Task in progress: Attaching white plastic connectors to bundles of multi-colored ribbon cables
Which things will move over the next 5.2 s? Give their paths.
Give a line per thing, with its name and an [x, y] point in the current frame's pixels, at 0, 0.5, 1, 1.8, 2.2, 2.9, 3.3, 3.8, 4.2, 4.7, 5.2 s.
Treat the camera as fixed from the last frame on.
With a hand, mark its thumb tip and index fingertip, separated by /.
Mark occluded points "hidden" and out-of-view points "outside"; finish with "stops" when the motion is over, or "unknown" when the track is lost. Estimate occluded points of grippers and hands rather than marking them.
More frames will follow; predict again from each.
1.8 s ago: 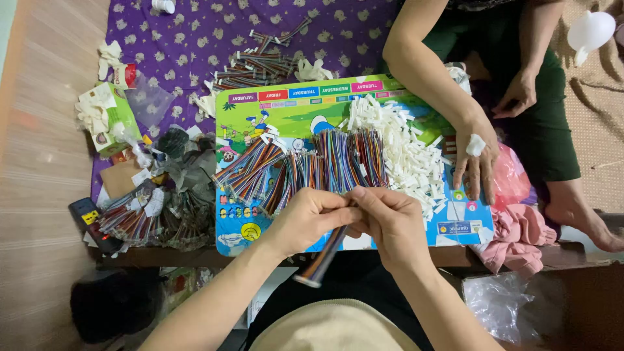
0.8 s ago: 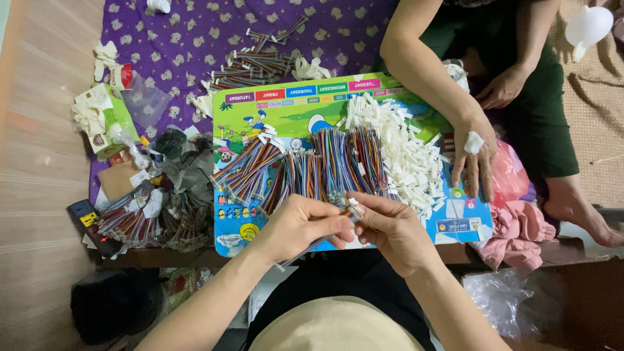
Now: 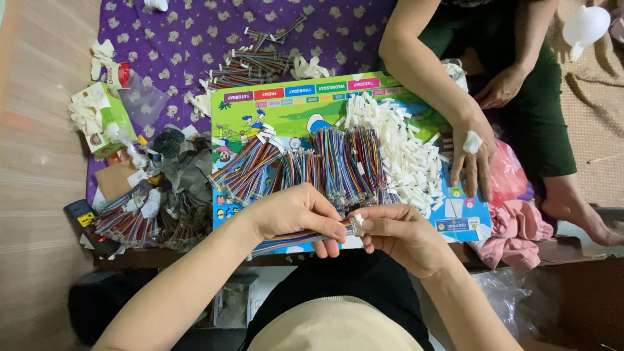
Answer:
multi-colored ribbon cable: [300, 238] [297, 237] [292, 237] [292, 234] [289, 237] [289, 227] [295, 214] [290, 211] [269, 192] [250, 163] hidden
white plastic connector: [358, 224] [356, 223] [351, 224] [345, 222] [340, 226] [342, 213] [346, 214] [346, 209] [318, 180] hidden hidden
left hand: [344, 236]/[345, 240] [341, 235]/[343, 240] [337, 236]/[342, 236] [330, 226]/[334, 237] [326, 233]/[329, 246] [332, 220]/[321, 236] [328, 212]/[326, 210] [334, 218]/[333, 217] [308, 189]/[303, 191] [262, 181]/[245, 152] [267, 161]/[263, 140]
right hand: [365, 226]/[354, 216] [363, 226]/[352, 216] [354, 228]/[347, 219] [345, 226]/[343, 221] [340, 231]/[339, 228] [337, 219]/[340, 217] [347, 215]/[345, 217] [348, 213]/[345, 215] [349, 208]/[346, 209] [425, 177]/[427, 167] [401, 194]/[418, 175]

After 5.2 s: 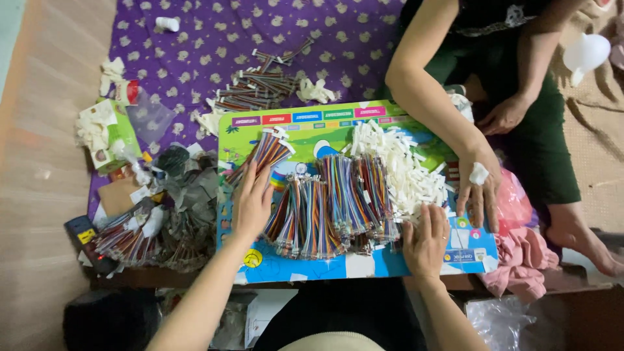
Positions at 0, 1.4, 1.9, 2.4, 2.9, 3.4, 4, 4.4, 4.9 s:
left hand: [272, 186]/[269, 165] [276, 212]/[279, 197] stops
right hand: [406, 222]/[423, 204] [411, 222]/[422, 206] [409, 218]/[420, 201] [411, 224]/[420, 205] [408, 220]/[419, 203] [402, 151]/[413, 139] [408, 170]/[408, 170] [428, 152]/[421, 164] [417, 167]/[404, 169]

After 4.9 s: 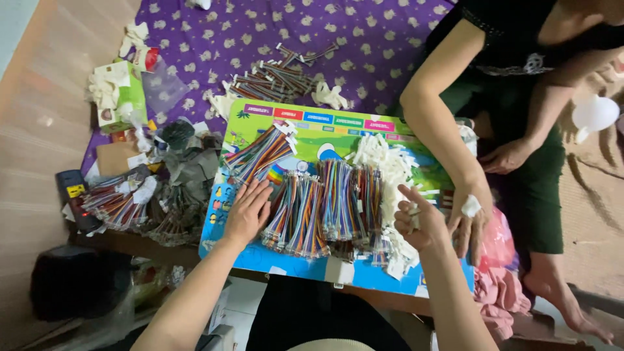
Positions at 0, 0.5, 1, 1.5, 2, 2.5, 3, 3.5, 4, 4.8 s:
handful of white plastic connectors: [413, 216] [412, 226] hidden hidden hidden [351, 291] [359, 305] hidden hidden hidden
multi-colored ribbon cable: hidden hidden hidden hidden [310, 224] [325, 244] [330, 252] [330, 224] [334, 246] [338, 292]
left hand: [271, 203]/[273, 190] [300, 231]/[292, 221] [318, 258]/[301, 246] [313, 259]/[306, 243] [306, 243]/[303, 247] [298, 222]/[311, 225] [297, 218]/[335, 243] [340, 235]/[350, 234] [337, 204]/[347, 214] [370, 256]/[352, 276]
right hand: [412, 188]/[399, 187] [411, 201]/[404, 196] [349, 229]/[338, 241] [330, 243]/[326, 253] [318, 242]/[314, 252] [330, 270]/[331, 277] [344, 276]/[337, 291] [334, 271]/[352, 292] [341, 294]/[332, 302] [362, 237]/[361, 247]

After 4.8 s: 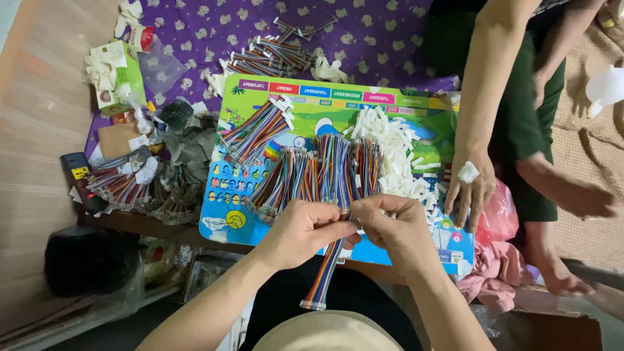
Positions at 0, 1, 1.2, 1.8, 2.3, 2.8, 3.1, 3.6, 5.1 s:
handful of white plastic connectors: hidden hidden hidden hidden hidden [356, 230] [354, 230] [366, 232] [378, 238]
multi-colored ribbon cable: [329, 260] [319, 257] [317, 260] [319, 261] [317, 233] [302, 233] [301, 243] [294, 247] [295, 247]
white plastic connector: hidden hidden hidden hidden hidden hidden hidden [340, 213] [344, 226]
left hand: [360, 224]/[342, 244] [349, 225]/[336, 243] [349, 227]/[339, 241] [352, 232]/[353, 235] [347, 221]/[340, 237] [332, 221]/[338, 229] [332, 233]/[339, 239] [329, 229]/[330, 245] [339, 246]/[340, 253]
right hand: [354, 207]/[353, 218] [342, 205]/[341, 224] [341, 204]/[339, 223] [340, 210]/[335, 228] [349, 201]/[340, 211] [357, 208]/[343, 196] [346, 209]/[339, 200] [346, 208]/[348, 211] [351, 232]/[344, 227]

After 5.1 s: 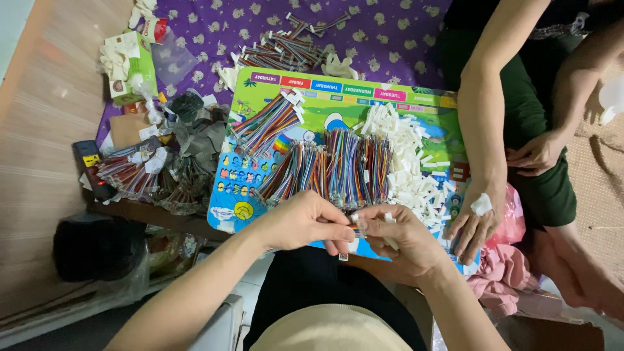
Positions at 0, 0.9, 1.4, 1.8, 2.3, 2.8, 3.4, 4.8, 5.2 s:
handful of white plastic connectors: [389, 232] [386, 236] [385, 235] [385, 231] [381, 229] [376, 227] [370, 235] [384, 227] [381, 225]
multi-colored ribbon cable: [307, 237] [294, 232] [291, 229] [292, 230] [292, 229] [293, 229] [290, 232] [308, 230] [309, 226]
white plastic connector: [355, 219] [352, 227] [349, 224] [350, 228] [348, 225] [346, 220] [341, 231] [356, 223] [352, 220]
left hand: [352, 237]/[352, 244] [338, 236]/[338, 241] [337, 234]/[336, 239] [337, 236]/[337, 241] [335, 235]/[335, 240] [336, 231]/[332, 239] [324, 236]/[326, 249] [344, 229]/[342, 245] [339, 229]/[335, 243]
right hand: [362, 226]/[355, 220] [360, 231]/[353, 222] [356, 229]/[351, 222] [355, 234]/[353, 226] [353, 231]/[349, 225] [346, 226]/[347, 223] [339, 235]/[339, 230] [356, 230]/[358, 227] [352, 226]/[353, 224]

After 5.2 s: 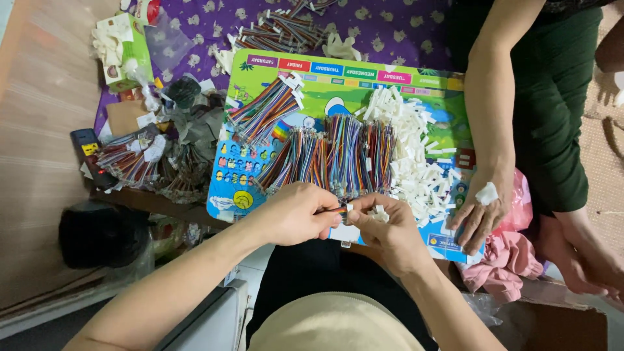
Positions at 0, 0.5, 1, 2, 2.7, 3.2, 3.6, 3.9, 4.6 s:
multi-colored ribbon cable: [300, 218] [293, 215] [289, 223] [273, 137] stops
white plastic connector: [349, 210] [346, 205] [339, 210] [305, 122] stops
multi-colored ribbon cable: hidden hidden hidden [319, 175] [349, 152] [329, 169] [327, 190] [324, 231] [318, 234]
left hand: [335, 219]/[331, 233] [327, 214]/[318, 228] [326, 220]/[324, 233] [323, 180]/[316, 191] [353, 203]/[324, 213] [339, 173]/[350, 183] [318, 143]/[331, 145] [362, 196]/[355, 210] [350, 208]/[347, 212]
right hand: [350, 215]/[351, 213] [348, 209]/[350, 210] [342, 217]/[344, 217] [328, 212]/[321, 217] [347, 203]/[365, 231] [345, 209]/[343, 225] [340, 230]/[329, 240] [357, 174]/[357, 202] [354, 182]/[359, 211]

